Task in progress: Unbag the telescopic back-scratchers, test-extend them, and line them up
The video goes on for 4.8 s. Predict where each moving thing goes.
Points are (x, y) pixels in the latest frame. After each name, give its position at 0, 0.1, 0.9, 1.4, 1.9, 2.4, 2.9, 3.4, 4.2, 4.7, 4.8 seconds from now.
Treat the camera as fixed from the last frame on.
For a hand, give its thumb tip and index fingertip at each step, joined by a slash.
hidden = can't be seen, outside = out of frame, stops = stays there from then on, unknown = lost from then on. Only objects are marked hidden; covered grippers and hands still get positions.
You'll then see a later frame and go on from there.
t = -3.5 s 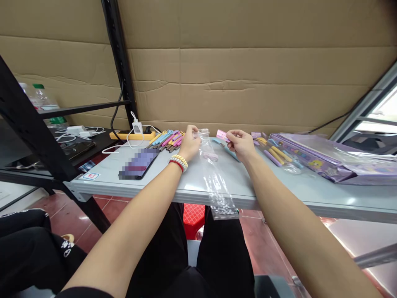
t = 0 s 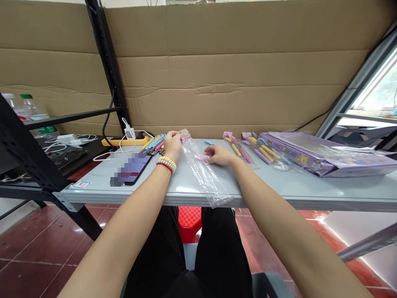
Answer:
clear plastic bag: hidden (202, 175) (207, 195) (210, 194) (204, 195) (208, 197) (211, 198) (204, 199) (215, 173) (203, 154) (198, 150)
right hand: (204, 163)/(205, 154) (204, 163)/(204, 153) (204, 147)/(211, 149) (205, 146)/(211, 150) (204, 148)/(207, 151) (204, 149)/(206, 152) (206, 151)/(205, 153) (208, 152)/(205, 153) (201, 147)/(204, 150) (204, 160)/(204, 161) (203, 156)/(204, 156)

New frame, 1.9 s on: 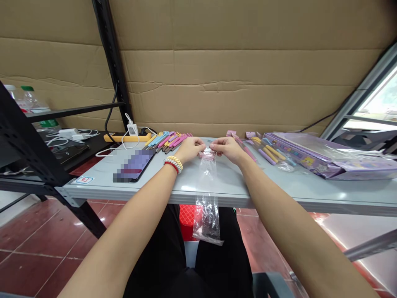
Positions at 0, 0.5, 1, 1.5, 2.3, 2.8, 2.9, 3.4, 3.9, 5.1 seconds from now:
clear plastic bag: (207, 195) (211, 197) (214, 198) (207, 198) (219, 172) (208, 153) (203, 148) (194, 129) (181, 124) (174, 122)
left hand: (205, 147)/(205, 149) (205, 148)/(204, 152) (203, 151)/(204, 154) (202, 150)/(205, 152) (196, 135)/(197, 139) unknown
right hand: (208, 147)/(211, 150) (208, 148)/(210, 151) (210, 150)/(209, 151) (213, 151)/(209, 151) (206, 145)/(208, 149) (209, 159)/(209, 160) (208, 155)/(209, 155) (205, 148)/(207, 145) (202, 157)/(207, 140) (203, 154)/(203, 145)

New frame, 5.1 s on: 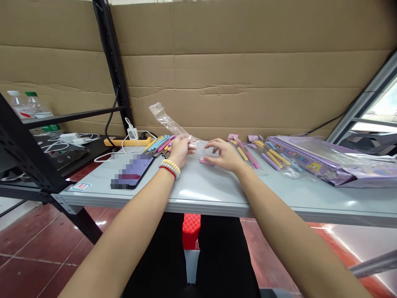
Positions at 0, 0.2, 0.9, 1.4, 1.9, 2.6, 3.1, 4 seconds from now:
clear plastic bag: (174, 127) (175, 131) (179, 128) (174, 125) (187, 134) (195, 123) (224, 127) (229, 137)
left hand: (194, 140)/(192, 137) (201, 146)/(198, 141) (202, 147)/(199, 142) (203, 144)/(195, 138) (206, 144)/(195, 141) (201, 142)/(190, 139) (205, 159)/(201, 154) (209, 168)/(203, 160)
right hand: (203, 159)/(204, 150) (202, 161)/(204, 150) (206, 156)/(204, 154) (206, 150)/(208, 154) (205, 154)/(206, 158) (212, 147)/(211, 151) (226, 150)/(229, 148) (230, 154)/(233, 154)

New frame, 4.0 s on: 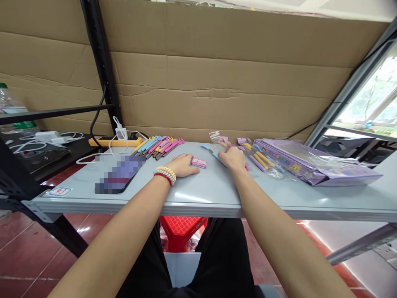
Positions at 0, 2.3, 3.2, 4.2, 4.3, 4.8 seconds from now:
left hand: (200, 170)/(194, 162) (200, 171)/(195, 161) (200, 172)/(194, 161) (191, 170)/(191, 155) (189, 165)/(190, 155) (164, 147)/(161, 144)
right hand: (220, 156)/(223, 155) (310, 147)/(314, 147) (199, 167)/(200, 155) (198, 168)/(197, 160) (197, 165)/(199, 159) (209, 155)/(206, 155)

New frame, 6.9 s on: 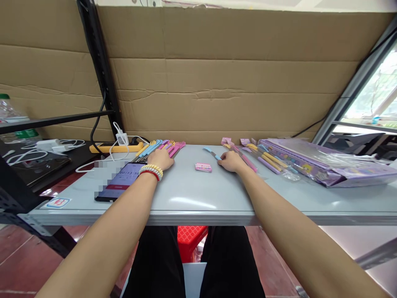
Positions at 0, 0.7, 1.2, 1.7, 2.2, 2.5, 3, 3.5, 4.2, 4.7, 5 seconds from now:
blue telescopic back-scratcher: (216, 155) (216, 155) (216, 155) (216, 155) (216, 155) (216, 155) (216, 155) (218, 160) (218, 149) stops
left hand: (171, 161)/(169, 157) (171, 161)/(170, 156) (171, 160)/(170, 153) (171, 161)/(170, 153) (171, 161)/(170, 155) (172, 161)/(170, 157) (172, 161)/(170, 158) (175, 161)/(171, 158) (175, 159)/(174, 158) (176, 157)/(173, 158) (189, 145)/(190, 156)
right hand: (219, 163)/(220, 162) (218, 163)/(220, 162) (218, 163)/(220, 162) (218, 164)/(220, 162) (218, 164)/(220, 162) (218, 163)/(220, 162) (218, 164)/(219, 162) (216, 164)/(219, 163) (217, 150)/(221, 155) (213, 151)/(218, 152) (214, 148)/(214, 148)

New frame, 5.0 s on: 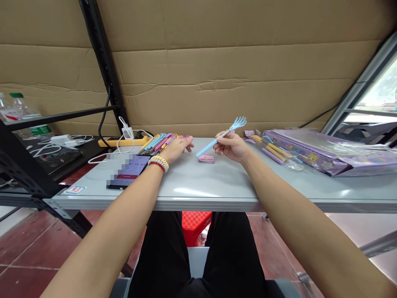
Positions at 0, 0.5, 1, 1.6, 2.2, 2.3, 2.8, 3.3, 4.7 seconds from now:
blue telescopic back-scratcher: (220, 137) (214, 137) (205, 137) stops
left hand: (192, 136)/(193, 148) (196, 146)/(193, 153) (188, 143)/(190, 140) (188, 146)/(189, 142) (188, 148)/(189, 145) (188, 148)/(189, 145) (188, 148)/(189, 145) (188, 147)/(189, 145) (198, 145)/(199, 145)
right hand: (216, 139)/(217, 139) (220, 133)/(217, 136) (224, 130)/(222, 133) (223, 131)/(221, 134) (223, 131)/(224, 136) (223, 131)/(224, 136) (223, 132)/(223, 136) (222, 126)/(223, 135) (212, 138)/(214, 139)

